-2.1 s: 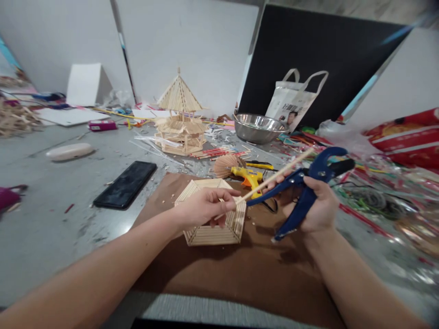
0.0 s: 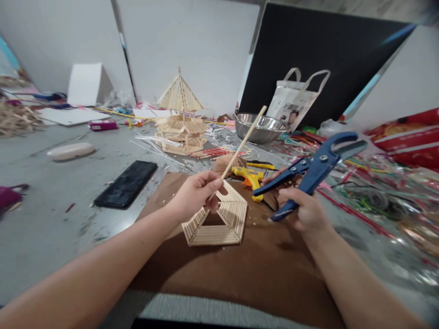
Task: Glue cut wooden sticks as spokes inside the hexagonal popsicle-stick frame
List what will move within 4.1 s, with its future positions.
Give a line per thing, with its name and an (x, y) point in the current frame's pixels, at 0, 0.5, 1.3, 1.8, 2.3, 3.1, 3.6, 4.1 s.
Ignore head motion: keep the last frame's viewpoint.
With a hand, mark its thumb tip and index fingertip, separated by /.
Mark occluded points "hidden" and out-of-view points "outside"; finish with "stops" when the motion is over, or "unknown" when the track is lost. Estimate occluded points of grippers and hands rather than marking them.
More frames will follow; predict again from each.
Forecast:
blue pipe cutter: (312, 169) (254, 180) (239, 193) stops
long wooden stick: (241, 146) (238, 140) (256, 157) (259, 157) (258, 156) (255, 154) (257, 158) (258, 155)
left hand: (225, 182)/(223, 189) (217, 174)/(213, 179) (228, 187)/(223, 187) (228, 187)/(222, 187) (228, 185)/(220, 187) (223, 186)/(219, 192) (223, 186)/(225, 193) (225, 185)/(230, 191)
right hand: (279, 189)/(283, 172) (253, 201)/(256, 174) (245, 212)/(245, 185) (247, 212)/(245, 188) (252, 212)/(246, 190) (248, 211)/(247, 201) (247, 211)/(242, 196) (247, 211)/(242, 195)

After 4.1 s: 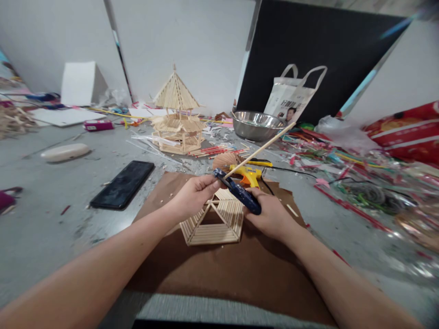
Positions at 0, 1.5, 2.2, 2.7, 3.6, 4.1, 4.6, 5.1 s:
long wooden stick: (256, 153) (254, 158) (258, 157) (255, 155) (249, 158) (247, 158) (257, 156) (252, 156)
left hand: (222, 184)/(228, 189) (221, 182)/(220, 191) (222, 183)/(218, 193) (220, 185)/(218, 194) (221, 185)/(220, 192) (220, 182)/(218, 191) stops
right hand: (245, 209)/(240, 193) (244, 210)/(240, 196) (244, 211)/(239, 194) (245, 211)/(241, 202) (245, 211)/(247, 211) (242, 211)/(241, 205) (245, 211)/(237, 194) (246, 212)/(243, 209)

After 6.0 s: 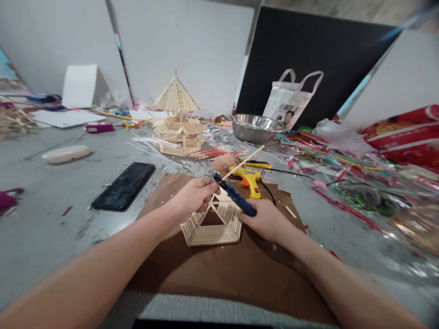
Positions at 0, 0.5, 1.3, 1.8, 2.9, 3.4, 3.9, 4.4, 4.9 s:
blue pipe cutter: (235, 195) (235, 194) (241, 191) (276, 166) (293, 192) stops
long wooden stick: (241, 164) (237, 165) (249, 142) (239, 154) (267, 187) (273, 202) (273, 204) (293, 203) (270, 227)
short cut wooden stick piece: hidden hidden hidden hidden hidden hidden hidden (226, 205) (222, 220)
left hand: (219, 183)/(217, 193) (218, 182)/(217, 192) (218, 181)/(215, 192) (217, 179)/(219, 185) (228, 198)/(226, 207) (231, 204)/(224, 211) (234, 214)/(226, 223) (223, 207)/(227, 210) (221, 214)/(217, 214)
right hand: (240, 214)/(245, 218) (238, 217)/(242, 219) (245, 211)/(239, 187) (266, 182)/(276, 168) (238, 204)/(232, 194) (237, 206)/(233, 202) (237, 215)/(234, 217) (258, 194)/(255, 195) (252, 196)/(249, 199)

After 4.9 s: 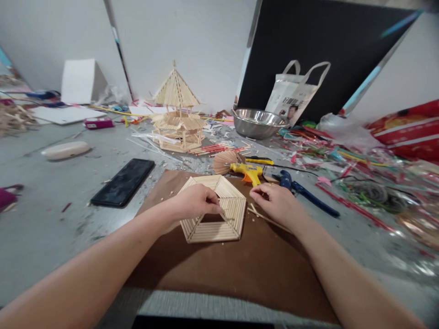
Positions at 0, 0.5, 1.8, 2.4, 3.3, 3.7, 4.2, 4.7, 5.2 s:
short cut wooden stick piece: (223, 217) (226, 220) (226, 182) (227, 183) (233, 209) (228, 220) (216, 216) hidden hidden
left hand: (221, 210)/(217, 211) (225, 214)/(221, 216) (221, 199)/(234, 172) (220, 200)/(234, 175) (235, 202)/(232, 208) (227, 217)/(223, 219) (215, 218)/(215, 221) (213, 219)/(218, 223) (213, 219)/(217, 223)
right hand: (254, 193)/(251, 195) (251, 193)/(248, 194) (238, 213)/(237, 215) (238, 216)/(238, 218) (241, 209)/(237, 208) (237, 210)/(233, 208) (237, 205)/(232, 207) (237, 208)/(232, 210) (236, 208)/(232, 211)

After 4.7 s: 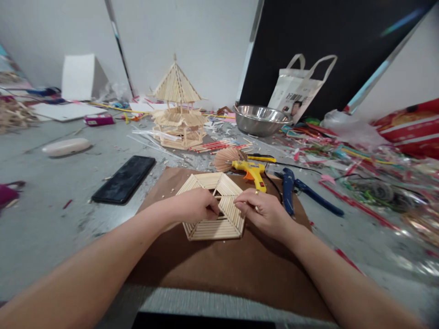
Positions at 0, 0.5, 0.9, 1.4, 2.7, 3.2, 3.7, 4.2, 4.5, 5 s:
short cut wooden stick piece: hidden hidden hidden (220, 198) (206, 167) (207, 167) (207, 166) (211, 169) (219, 179) (220, 180)
yellow hot glue gun: (252, 171) (252, 171) (253, 172) (256, 168) hidden (264, 192) (264, 191) (267, 187) stops
left hand: (215, 216)/(219, 221) (214, 216)/(218, 221) (216, 220)/(220, 220) (219, 202)/(219, 204) (212, 168)/(208, 178) (212, 168)/(208, 178) (212, 168)/(208, 178) (216, 173)/(210, 183) (224, 184)/(220, 191) (223, 186)/(220, 192)
right hand: (239, 206)/(234, 208) (238, 205)/(234, 209) (262, 179)/(264, 178) (261, 173)/(260, 176) unknown

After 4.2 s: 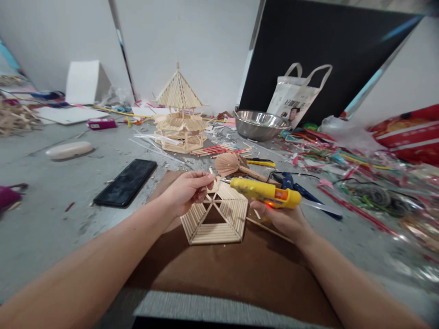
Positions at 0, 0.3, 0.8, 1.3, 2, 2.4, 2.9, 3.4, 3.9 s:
short cut wooden stick piece: (212, 174) (220, 183) (220, 184) (221, 184) (218, 182) (220, 191) (221, 202) (218, 212) (215, 219)
yellow hot glue gun: (267, 192) (269, 189) (267, 189) (267, 189) (270, 177) (272, 172) (269, 173) stops
left hand: (217, 177)/(211, 187) (224, 188)/(221, 195) (224, 190)/(221, 196) (223, 190)/(220, 197) (220, 187)/(216, 193) (219, 195)/(216, 198) (220, 206)/(220, 209) (218, 214)/(217, 216) (218, 217)/(215, 222)

